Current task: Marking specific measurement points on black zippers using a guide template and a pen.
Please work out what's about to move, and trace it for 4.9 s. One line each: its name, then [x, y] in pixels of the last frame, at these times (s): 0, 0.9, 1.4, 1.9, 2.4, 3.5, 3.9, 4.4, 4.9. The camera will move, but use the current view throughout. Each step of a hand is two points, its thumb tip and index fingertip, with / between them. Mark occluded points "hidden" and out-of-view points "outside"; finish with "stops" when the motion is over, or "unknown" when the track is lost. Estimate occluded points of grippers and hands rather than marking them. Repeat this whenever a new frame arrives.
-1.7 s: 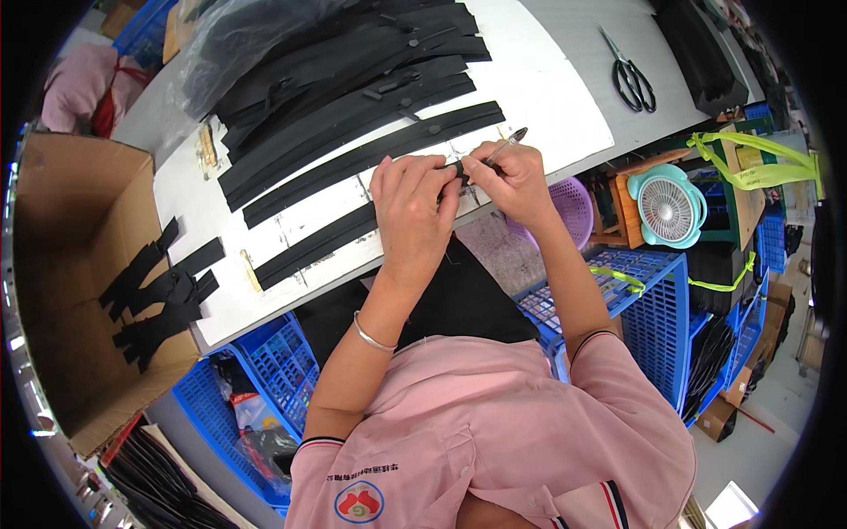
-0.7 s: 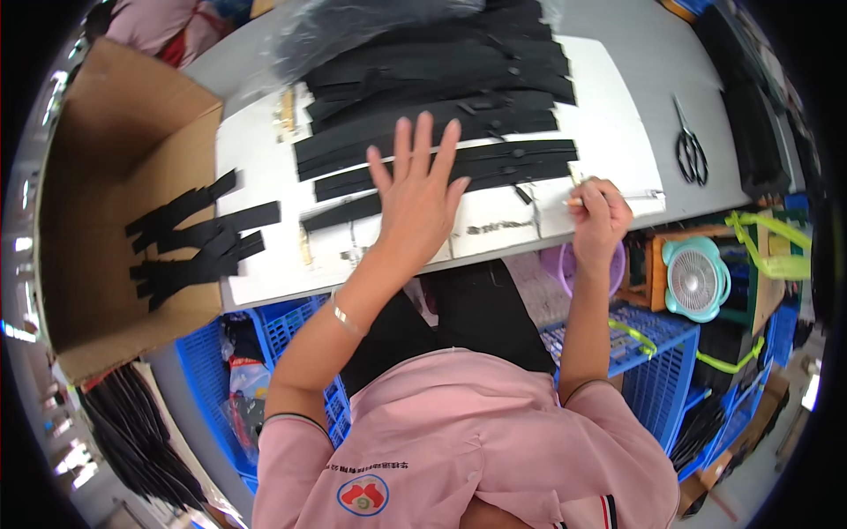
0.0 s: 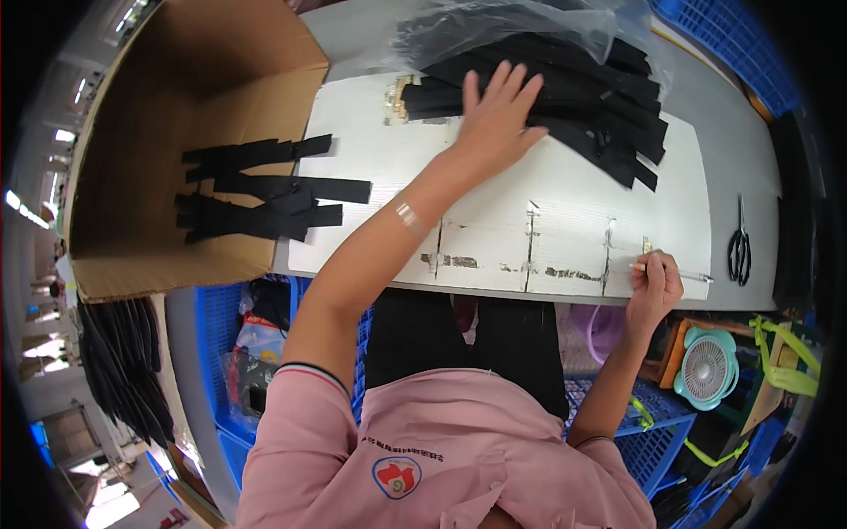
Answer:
pen: [672, 272] [641, 283] [600, 307] [629, 303] [507, 234] [477, 238] [579, 233] [567, 234] [574, 238]
black zipper: [287, 188] [430, 209] [508, 242] [517, 246] [509, 245] [513, 247] [506, 246] [512, 244] [513, 247]
left hand: [541, 131]/[540, 82] [498, 227]/[501, 222] [506, 284]/[507, 238] [447, 282]/[420, 234] [452, 284]/[422, 235] [454, 284]/[424, 236] [451, 285]/[419, 237] [446, 283]/[419, 235] [512, 257]/[512, 247]
right hand: [654, 254]/[645, 256] [626, 246]/[633, 230] [599, 281]/[623, 259] [634, 272]/[646, 256] [465, 215]/[455, 214] [445, 234]/[452, 240] [546, 217]/[541, 224] stops

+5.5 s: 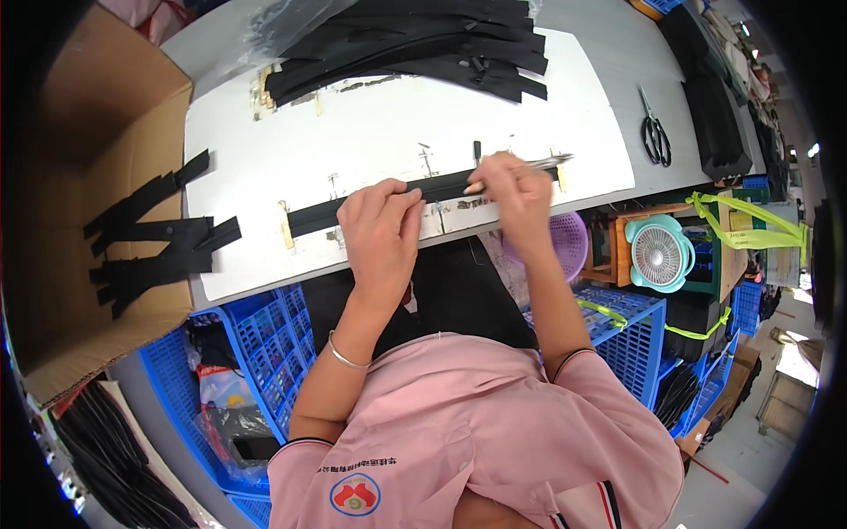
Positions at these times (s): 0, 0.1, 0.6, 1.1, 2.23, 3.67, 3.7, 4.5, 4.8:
pen: [527, 168] [571, 160] [556, 158] [544, 162] [573, 157] [562, 160] [563, 163] [553, 217] [548, 223]
black zipper: [426, 190] [425, 190] [412, 195] [412, 194] [407, 129] stops
black zipper: hidden hidden hidden hidden hidden [252, 233] [273, 227] [430, 189] [428, 189]
left hand: [417, 205]/[415, 196] [417, 205]/[415, 195] [495, 193]/[498, 179] [495, 186]/[498, 176] [390, 169]/[387, 128] [362, 182]/[351, 162] [395, 185]/[384, 165] [359, 208]/[351, 184] [425, 219]/[423, 182]
right hand: [483, 162]/[472, 180] [531, 143]/[516, 154] [521, 153]/[519, 161] [515, 155]/[515, 157] [537, 154]/[531, 157] [533, 144]/[527, 139] [535, 143]/[529, 136] [536, 192]/[547, 166] [531, 195]/[545, 174]

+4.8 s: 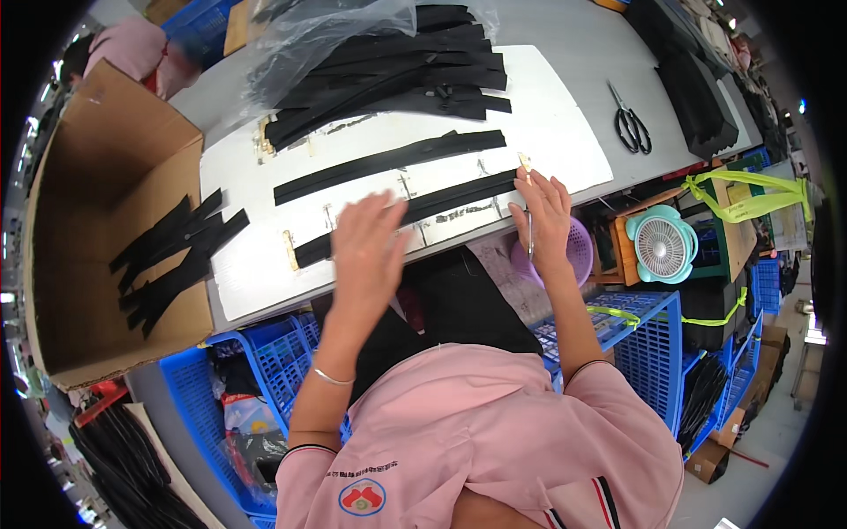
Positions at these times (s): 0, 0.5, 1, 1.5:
pen: [529, 227] [538, 227] [523, 169] [527, 169]
right hand: [510, 204]/[519, 182] [520, 197]/[521, 177] [492, 172]/[492, 172] [495, 172]/[494, 177]

